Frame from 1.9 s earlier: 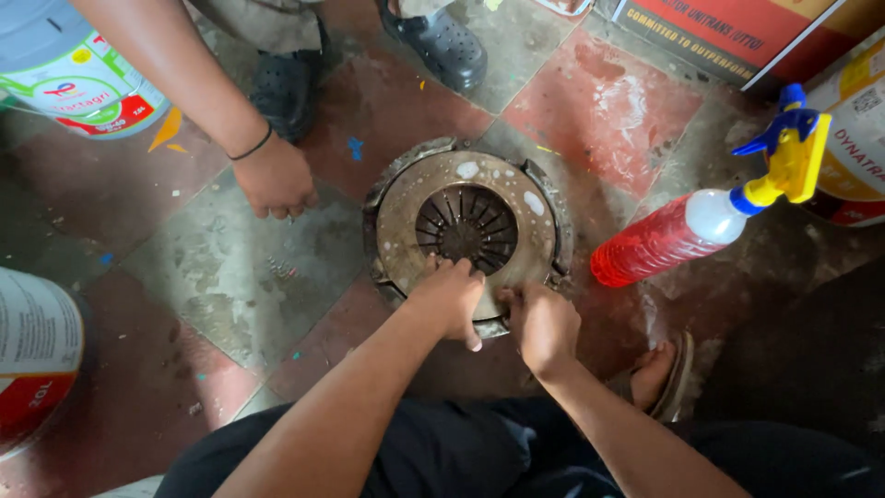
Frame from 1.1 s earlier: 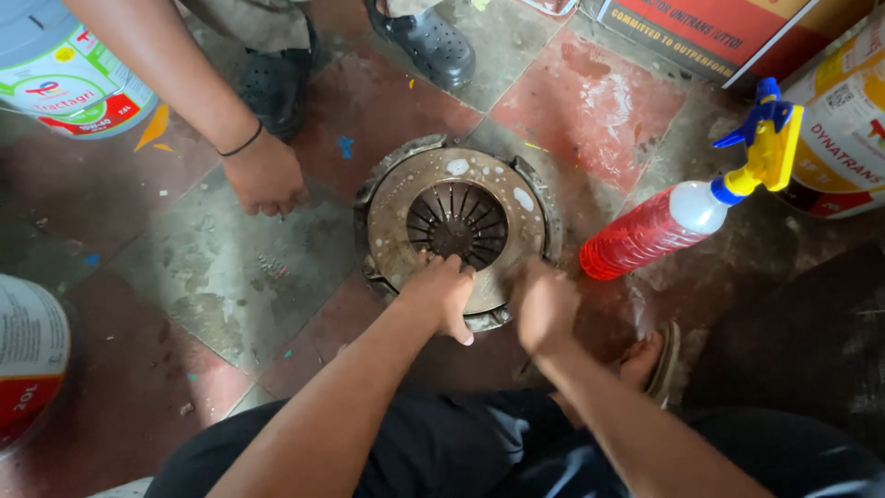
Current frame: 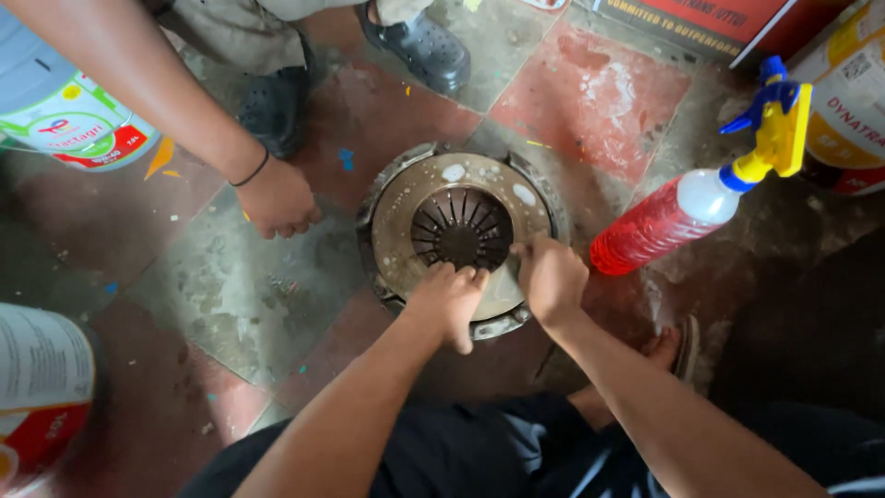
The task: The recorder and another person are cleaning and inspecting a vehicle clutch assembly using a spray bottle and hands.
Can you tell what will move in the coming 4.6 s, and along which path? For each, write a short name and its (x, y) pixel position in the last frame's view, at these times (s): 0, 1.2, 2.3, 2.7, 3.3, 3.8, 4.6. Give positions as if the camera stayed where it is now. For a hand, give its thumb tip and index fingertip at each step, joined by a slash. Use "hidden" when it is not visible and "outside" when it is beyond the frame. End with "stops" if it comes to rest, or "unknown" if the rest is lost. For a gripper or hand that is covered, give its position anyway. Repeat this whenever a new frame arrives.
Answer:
small piece of sandpaper: (523, 256) (523, 278) (541, 267) (528, 277) (512, 275) (503, 293) (507, 286)
left hand: (455, 353)/(479, 278) (457, 352)/(467, 286) (462, 352)/(471, 284) (462, 353)/(471, 282) (438, 363)/(466, 278) (393, 335)/(439, 278) (389, 333)/(429, 287)
right hand: (519, 255)/(527, 264) (518, 265)/(525, 269) (538, 262)/(542, 263) (517, 270)/(519, 268) (505, 268)/(511, 270) (510, 278)/(510, 280) (519, 272)/(514, 273)

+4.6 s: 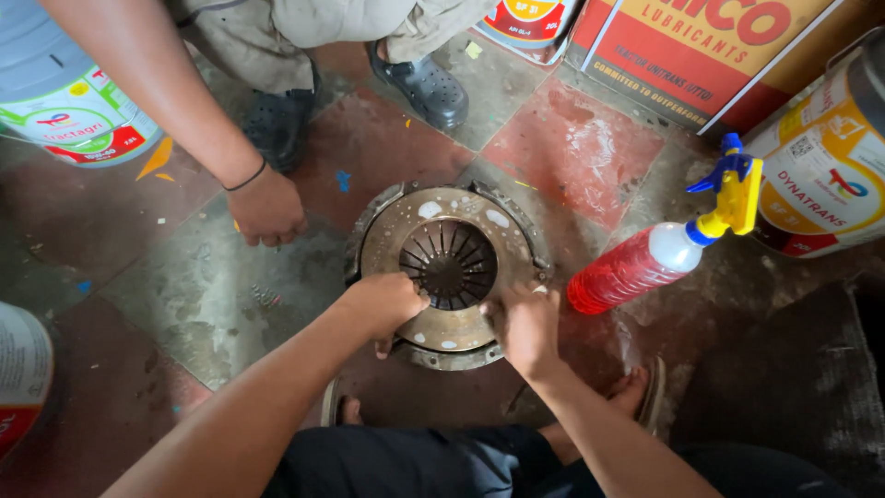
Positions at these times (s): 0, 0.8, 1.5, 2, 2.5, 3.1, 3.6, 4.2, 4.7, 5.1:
small piece of sandpaper: (492, 314) (518, 309) (508, 308) (489, 333) (515, 318) (493, 330) (494, 327) (494, 316) (514, 300) (479, 337)
left hand: (373, 354)/(416, 310) (370, 353)/(411, 315) (368, 354)/(410, 315) (374, 353)/(411, 316) (372, 354)/(411, 316) (373, 357)/(408, 323) (394, 376)/(423, 312) (426, 380)/(431, 340) stops
right hand: (505, 302)/(499, 302) (517, 308)/(524, 311) (505, 308)/(505, 310) (496, 322)/(495, 316) (510, 306)/(507, 305) (499, 313)/(497, 310) (490, 313)/(486, 313) (497, 304)/(498, 302) (504, 287)/(510, 289) (505, 276)/(513, 282)

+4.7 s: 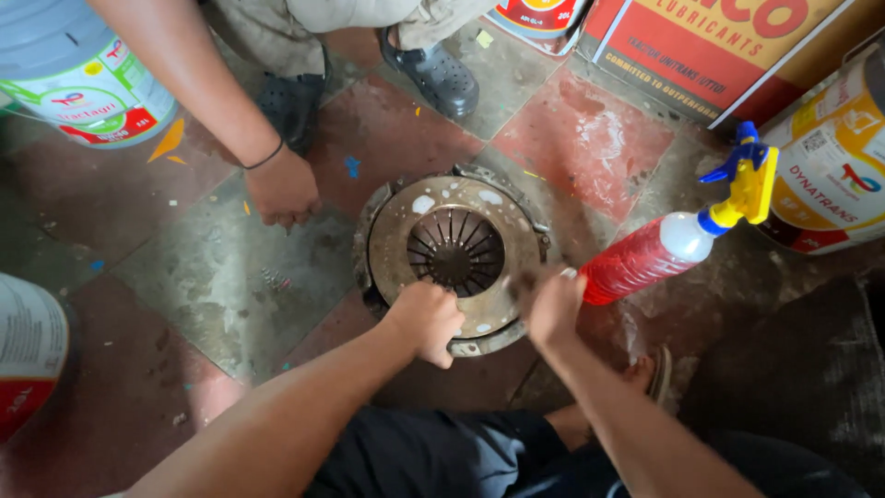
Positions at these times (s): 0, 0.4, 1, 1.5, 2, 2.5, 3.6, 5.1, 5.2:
small piece of sandpaper: (523, 288) (487, 324) (502, 311) (509, 316) (495, 319) (502, 298) (512, 275) (523, 269) (507, 295)
left hand: (439, 363)/(441, 329) (438, 364)/(438, 330) (442, 360)/(443, 328) (448, 360)/(439, 324) (452, 361)/(440, 324) (455, 366)/(445, 321) stops
right hand: (513, 275)/(519, 276) (515, 263)/(522, 270) (498, 297)/(499, 295) (511, 304)/(505, 301) (499, 301)/(491, 302) (509, 292)/(507, 293) (506, 270)/(511, 282) (517, 273)/(518, 281) (513, 282)/(515, 290)

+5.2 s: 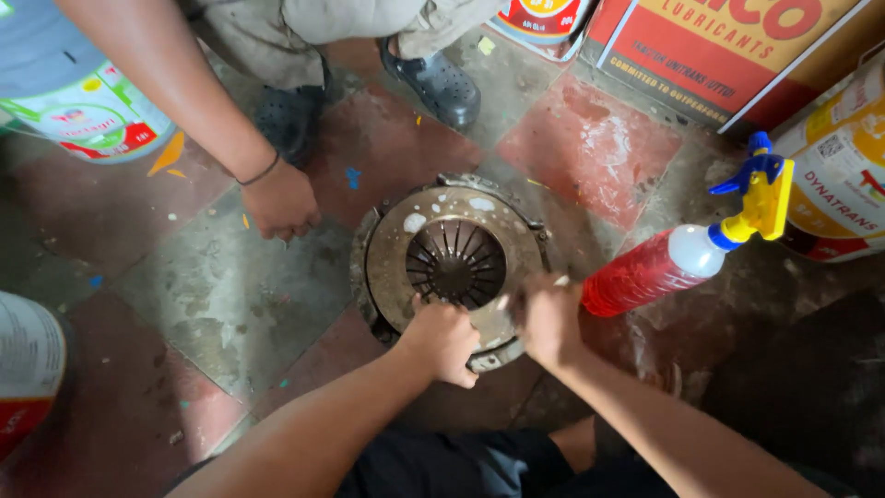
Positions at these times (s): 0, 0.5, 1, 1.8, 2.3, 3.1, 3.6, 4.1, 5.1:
small piece of sandpaper: (513, 304) (519, 288) (511, 289) (514, 309) (512, 323) (506, 320) (514, 293) (508, 291) (507, 306)
left hand: (462, 380)/(454, 345) (464, 383)/(456, 350) (471, 380)/(462, 347) (486, 370)/(474, 342) (488, 372)/(474, 341) (452, 335)/(453, 332) (450, 330)/(452, 326) (437, 344)/(449, 329) (424, 356)/(450, 327)
right hand: (519, 292)/(521, 299) (511, 285)/(523, 286) (512, 294)/(518, 294) (517, 298)/(532, 297) (528, 315)/(536, 310) (515, 303)/(519, 311) (512, 287)/(521, 289) (510, 287)/(520, 276) (511, 288)/(517, 297)

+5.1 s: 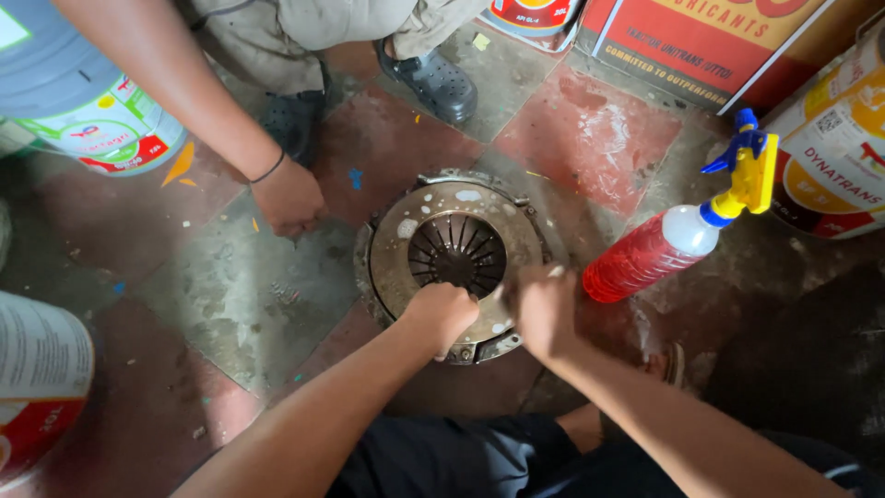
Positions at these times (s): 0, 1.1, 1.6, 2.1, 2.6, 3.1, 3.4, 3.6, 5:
small piece of sandpaper: (509, 296) (523, 274) (510, 309) (510, 309) (529, 287) (525, 295) (525, 278) (502, 311) (492, 312)
left hand: (429, 348)/(453, 319) (431, 353)/(450, 317) (431, 353)/(449, 320) (430, 355)/(450, 317) (438, 360)/(454, 319) (452, 363)/(454, 319) (464, 364)/(458, 321) (465, 358)/(463, 324) (455, 356)/(455, 306)
right hand: (512, 279)/(518, 287) (517, 274)/(522, 280) (514, 301)/(523, 300) (522, 300)/(521, 303) (526, 288)/(536, 288) (529, 290)/(535, 294) (522, 283)/(530, 283) (510, 305)/(513, 298) (506, 304)/(505, 300)

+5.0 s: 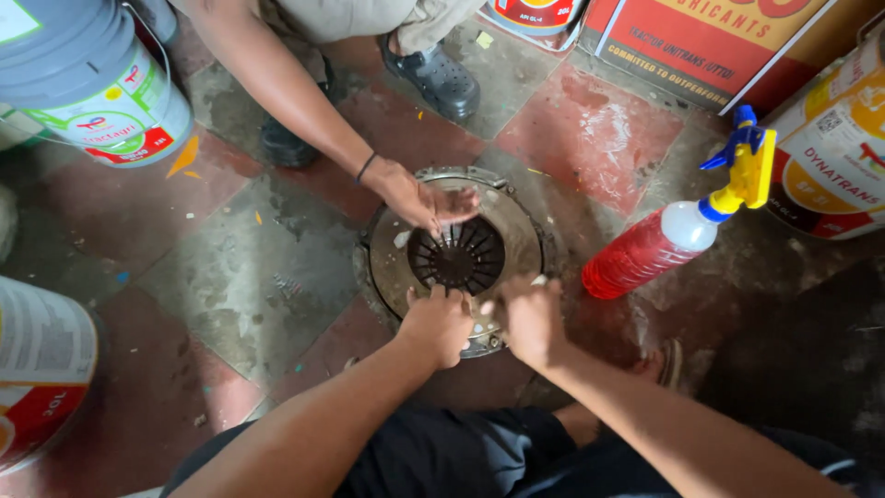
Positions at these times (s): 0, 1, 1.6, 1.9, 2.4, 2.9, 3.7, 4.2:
small piece of sandpaper: (496, 308) (512, 271) (521, 269) (512, 279) (499, 299) (517, 265) (499, 299) (514, 270)
left hand: (459, 351)/(459, 301) (460, 347)/(463, 308) (466, 350)/(461, 311) (465, 346)/(463, 307) (469, 343)/(466, 314) (472, 347)/(467, 303) (472, 338)/(467, 317) (477, 342)/(466, 325)
right hand: (510, 300)/(509, 296) (510, 263)/(509, 277) (512, 269)/(515, 276) (510, 276)/(515, 277) (503, 286)/(507, 287) (516, 263)/(520, 272) (498, 288)/(505, 284) (509, 264)/(521, 267)

